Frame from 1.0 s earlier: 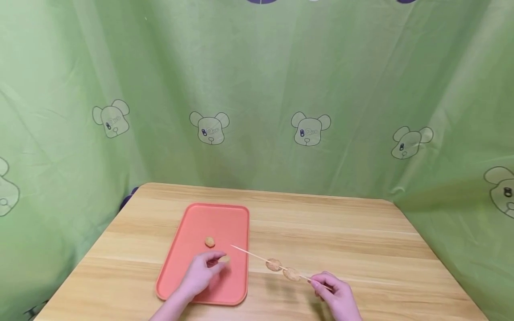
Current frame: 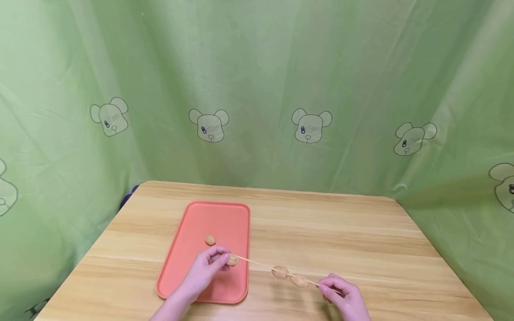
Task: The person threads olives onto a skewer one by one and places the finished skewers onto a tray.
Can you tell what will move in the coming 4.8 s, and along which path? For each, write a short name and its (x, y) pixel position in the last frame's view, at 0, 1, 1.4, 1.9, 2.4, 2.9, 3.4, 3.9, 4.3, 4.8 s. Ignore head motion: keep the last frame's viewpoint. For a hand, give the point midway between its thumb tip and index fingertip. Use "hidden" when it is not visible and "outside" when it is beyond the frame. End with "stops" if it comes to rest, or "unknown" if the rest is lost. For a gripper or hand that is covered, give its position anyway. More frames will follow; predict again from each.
wooden skewer with olives: (289, 275) (289, 280) (287, 279) (285, 279) (283, 278) (280, 280) (278, 277) (276, 276) (276, 277) (280, 271)
yellow-brown olive: (232, 260) (234, 260) (234, 261) (237, 262) (237, 262) (241, 267) (245, 267) (250, 265) (251, 265) (254, 264)
left hand: (244, 254) (248, 259) (249, 261) (251, 262) (252, 263) (256, 267) (258, 266) (261, 266) (262, 266) (255, 257)
right hand: (330, 285) (330, 289) (329, 288) (326, 286) (325, 285) (322, 286) (318, 284) (316, 283) (316, 284) (319, 280)

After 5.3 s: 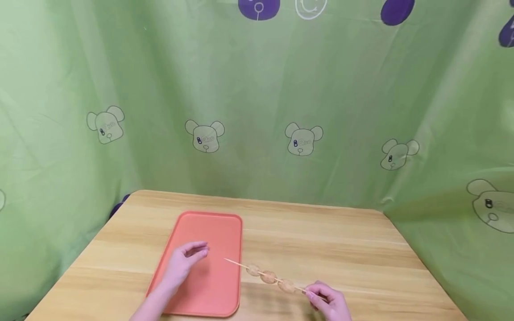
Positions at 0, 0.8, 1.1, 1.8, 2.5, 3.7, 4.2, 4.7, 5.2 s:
yellow-brown olive: (202, 251) (202, 251) (202, 251) (203, 251) (212, 253) (224, 260) stops
left hand: (221, 246) (213, 239) (217, 245) (220, 247) (230, 250) (240, 257) (240, 258) stops

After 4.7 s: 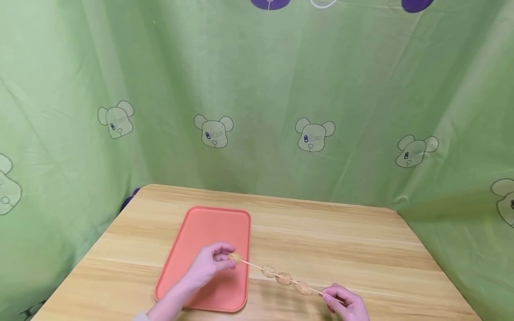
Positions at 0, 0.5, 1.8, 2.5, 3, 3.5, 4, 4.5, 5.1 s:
wooden skewer with olives: (292, 282) (292, 281) (286, 281) (284, 281) (280, 280) (266, 279) (249, 279) (241, 262) (239, 243)
yellow-brown olive: (267, 271) (267, 272) (261, 272) (259, 271) (256, 270) (243, 267) (233, 262) (229, 240) (231, 222)
yellow-brown olive: (234, 258) (237, 259) (240, 264) (242, 264) (242, 264) (229, 259) (223, 251) (222, 226) (227, 212)
left hand: (248, 255) (251, 258) (254, 263) (255, 264) (254, 263) (241, 256) (231, 244) (219, 239) (187, 246)
right hand: (334, 293) (333, 292) (327, 290) (325, 290) (321, 289) (308, 291) (287, 306) (268, 292) (260, 268)

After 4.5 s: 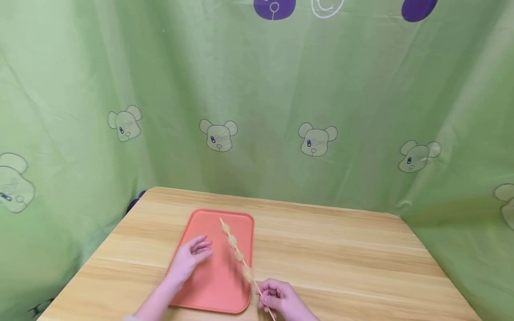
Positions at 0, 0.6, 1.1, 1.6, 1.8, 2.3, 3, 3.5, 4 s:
wooden skewer with olives: (244, 264) (242, 245) (234, 235) (225, 238) (220, 241) (216, 245) (213, 247) (212, 249) (211, 251)
yellow-brown olive: (233, 242) (235, 224) (231, 219) (226, 224) (223, 226) (220, 231) (216, 232) stops
yellow-brown olive: (226, 228) (231, 214) (229, 211) (226, 216) (223, 218) (222, 222) (218, 224) stops
left hand: (223, 241) (192, 248) (182, 264) (184, 270) (184, 271) (183, 273) stops
right hand: (271, 295) (263, 271) (250, 254) (236, 256) (228, 261) (222, 264) (219, 267) (218, 270) (216, 271)

